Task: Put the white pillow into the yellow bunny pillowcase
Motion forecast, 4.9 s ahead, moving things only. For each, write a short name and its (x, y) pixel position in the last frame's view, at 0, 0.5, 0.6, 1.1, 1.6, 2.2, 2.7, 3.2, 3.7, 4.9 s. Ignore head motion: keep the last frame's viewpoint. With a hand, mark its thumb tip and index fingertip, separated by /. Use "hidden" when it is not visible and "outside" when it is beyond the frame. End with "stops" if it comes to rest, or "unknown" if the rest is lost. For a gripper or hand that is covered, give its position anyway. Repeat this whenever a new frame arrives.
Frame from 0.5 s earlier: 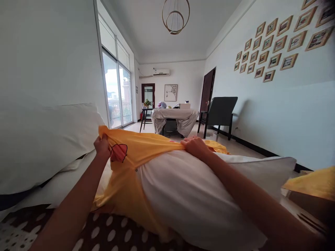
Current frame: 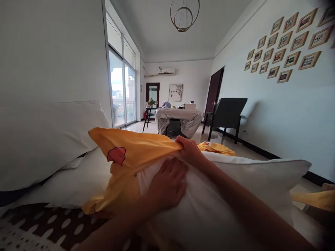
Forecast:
yellow bunny pillowcase: (127, 166) (131, 172) (134, 174) (133, 179) (137, 185) (141, 188) (137, 224) (132, 227) (132, 221) (132, 213)
white pillow: (209, 199) (203, 186) (205, 187) (200, 189) (199, 177) (205, 190) (208, 205) (209, 215) (206, 219) (206, 223)
left hand: (185, 185)/(188, 167) (168, 167)/(171, 163) (169, 178)/(172, 172) (172, 193)/(168, 190) (201, 226)/(192, 206) (170, 197)/(166, 199) (174, 209)/(169, 205) (176, 214)/(169, 216) (159, 213)/(153, 202) (164, 196)/(163, 194)
right hand: (180, 149)/(175, 148) (178, 165)/(176, 159) (178, 164)/(177, 157) (187, 213)/(179, 193) (178, 183)/(169, 179) (175, 204)/(172, 201) (187, 247)/(179, 236) (164, 192)/(157, 179) (162, 201)/(160, 191) (182, 175)/(184, 168)

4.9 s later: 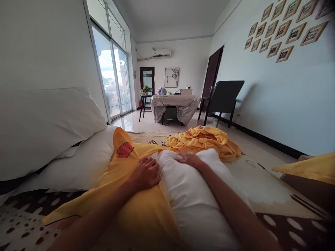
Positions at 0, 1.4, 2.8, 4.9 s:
yellow bunny pillowcase: (128, 192) (119, 166) hidden (156, 152)
white pillow: (196, 195) (201, 201) (198, 204) (175, 205)
left hand: (158, 176)/(157, 174) (170, 147)/(169, 148) unknown
right hand: (176, 157)/(178, 150) (165, 181)/(159, 171) (171, 168)/(171, 169) (194, 164)/(198, 157)

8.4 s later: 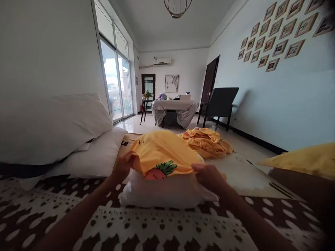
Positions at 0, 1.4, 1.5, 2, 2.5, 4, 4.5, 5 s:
yellow bunny pillowcase: (163, 153) (162, 170) (162, 170) (162, 169) (163, 158) (163, 158) (163, 158) (165, 147)
right hand: (198, 174)/(195, 176) (190, 164)/(189, 169) (190, 166)/(188, 172) (192, 167)/(191, 173) (170, 126)/(171, 124) (172, 163)/(168, 155) unknown

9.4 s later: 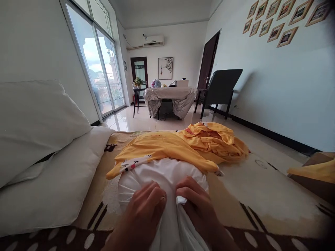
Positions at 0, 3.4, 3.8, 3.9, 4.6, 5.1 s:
left hand: (161, 195)/(162, 207) outside (175, 189)/(157, 204) (170, 189)/(149, 203) (197, 170)/(185, 186) (175, 204)/(182, 199)

